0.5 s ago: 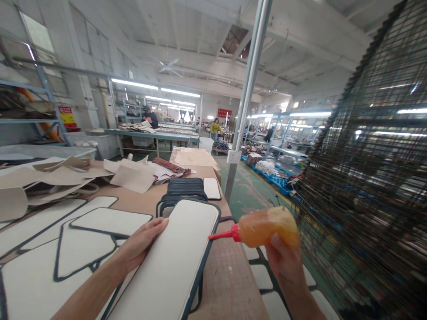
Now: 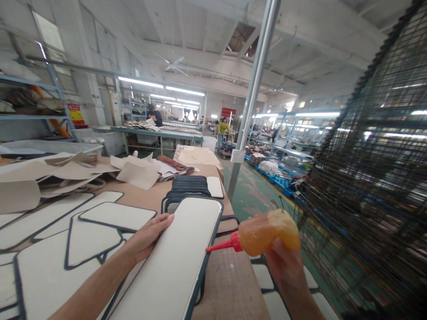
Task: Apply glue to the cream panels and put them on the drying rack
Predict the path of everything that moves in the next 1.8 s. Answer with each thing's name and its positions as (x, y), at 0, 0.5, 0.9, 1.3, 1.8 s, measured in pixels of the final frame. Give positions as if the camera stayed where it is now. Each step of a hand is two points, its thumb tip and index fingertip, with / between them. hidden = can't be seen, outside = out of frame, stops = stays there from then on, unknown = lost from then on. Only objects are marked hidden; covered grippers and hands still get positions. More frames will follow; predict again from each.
glue bottle with red nozzle: (263, 234) (265, 243) (269, 251) (272, 258) (271, 265)
long cream panel with dark trim: (173, 265) (174, 274) (172, 276) (170, 275) (166, 267)
left hand: (180, 218)/(174, 222) (182, 215)/(175, 220) (182, 210)/(177, 214) (178, 203)/(175, 206) (170, 198)/(172, 198)
right hand: (273, 236)/(272, 218) (276, 245)/(273, 219) (283, 256)/(276, 224) (285, 262)/(274, 229) (287, 270)/(265, 233)

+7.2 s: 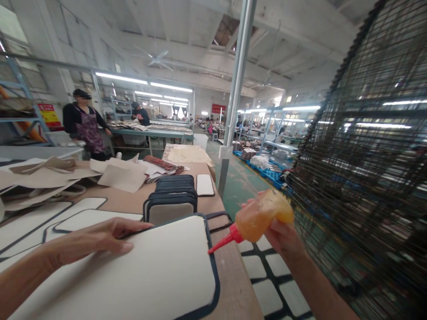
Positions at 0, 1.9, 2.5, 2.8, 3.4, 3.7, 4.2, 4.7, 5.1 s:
glue bottle with red nozzle: (260, 216) (266, 231) (262, 234) (262, 236) (278, 250) (285, 255) (287, 261) (282, 263) (279, 270)
long cream panel with dark trim: (130, 278) (146, 261) (152, 262) (153, 262) (177, 259) (185, 258) (194, 253) (195, 248) (199, 237)
left hand: (135, 247)/(160, 233) (143, 243)/(158, 229) (144, 245)/(155, 230) (147, 245)/(155, 230) (172, 239)/(177, 224) (187, 234)/(187, 220) (198, 223)/(196, 210) (198, 212)/(195, 202) (200, 203)/(197, 195)
right hand: (272, 217)/(265, 194) (275, 233)/(286, 209) (269, 237)/(279, 217) (269, 239)/(276, 222) (289, 255)/(293, 232) (298, 262)/(299, 236) (298, 267)/(302, 236) (295, 269)/(296, 239) (290, 275)/(294, 244)

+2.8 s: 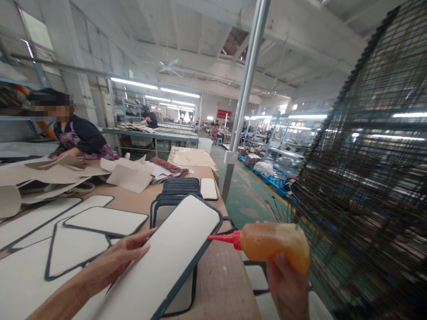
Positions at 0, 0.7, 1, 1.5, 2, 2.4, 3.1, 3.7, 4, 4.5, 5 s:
glue bottle with red nozzle: (268, 243) (285, 258) (292, 263) (294, 269) (289, 271) (286, 278) (313, 232) outside outside hidden hidden
long cream panel with dark trim: (159, 261) (182, 260) (190, 259) (199, 255) (199, 251) (204, 239) (227, 240) (258, 261) outside outside outside
left hand: (155, 244)/(161, 230) (179, 240)/(183, 225) (193, 235)/(192, 222) (204, 225)/(202, 213) (205, 214)/(201, 205) (206, 206)/(203, 198) (231, 212)/(227, 201) (260, 241)/(265, 232) (300, 296)/(308, 283) outside outside
right hand: (276, 246)/(283, 229) (296, 263)/(300, 241) (306, 271)/(307, 245) (306, 276)/(309, 245) (302, 278)/(304, 248) (297, 284)/(301, 252) (326, 237)/(339, 227) outside unknown

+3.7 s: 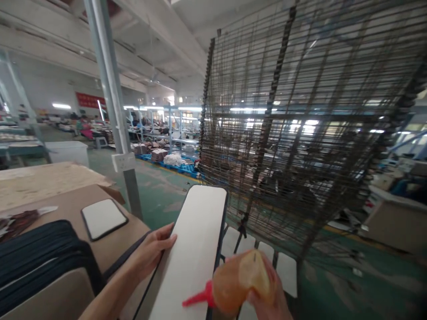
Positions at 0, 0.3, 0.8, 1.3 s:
glue bottle with red nozzle: (238, 281) (296, 235) (382, 293) (369, 290)
long cream panel with dark trim: (190, 256) (228, 279) outside (293, 305)
left hand: (185, 238)/(188, 224) (222, 254)/(224, 237) (283, 291)/(277, 268) (289, 273)/(279, 258)
right hand: (252, 290)/(249, 249) (304, 246)/(311, 227) (404, 317)/(396, 281) (387, 311)/(387, 284)

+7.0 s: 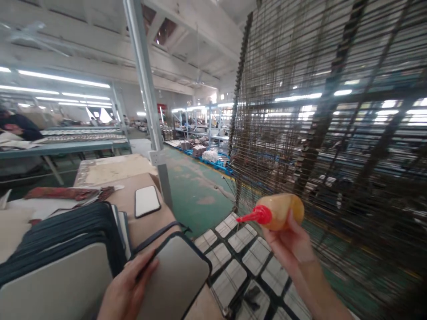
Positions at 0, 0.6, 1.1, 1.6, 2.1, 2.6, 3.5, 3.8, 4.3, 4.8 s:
glue bottle with red nozzle: (276, 212) (228, 213) (206, 222) (190, 233) (192, 239) (201, 245) (195, 262) (194, 267) (199, 270) (210, 257)
long cream panel with dark trim: (173, 283) outside outside outside outside outside outside outside outside outside
left hand: (155, 263)/(157, 254) (152, 288)/(152, 304) (121, 312)/outside outside outside outside (93, 302)/(105, 310) (92, 298)/(106, 302) (85, 293)/(104, 285) (80, 283)/(94, 273)
right hand: (286, 205)/(281, 199) (237, 203)/(230, 195) (212, 211)/(206, 199) (198, 224)/(191, 210) (200, 239)/(192, 210) (206, 243)/(201, 215) (199, 265)/(197, 224) (201, 269)/(199, 229) (204, 271)/(200, 227) (216, 260)/(222, 230)

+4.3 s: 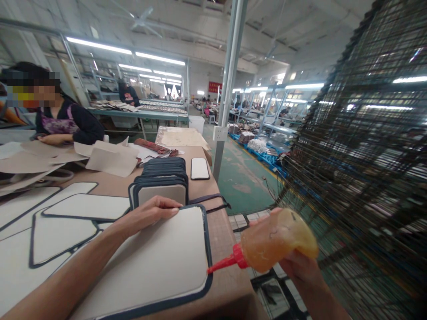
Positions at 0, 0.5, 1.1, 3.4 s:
glue bottle with red nozzle: (273, 242) (277, 237) (277, 220) (308, 261)
long cream panel with dark trim: (147, 267) (155, 251) (177, 243) (191, 243)
left hand: (184, 212)/(189, 213) (178, 204)/(181, 203) (181, 203)/(179, 205) (202, 179)/(203, 182)
right hand: (285, 246)/(274, 207) (286, 243)/(294, 220) (285, 223)/(292, 209) (326, 271)/(309, 235)

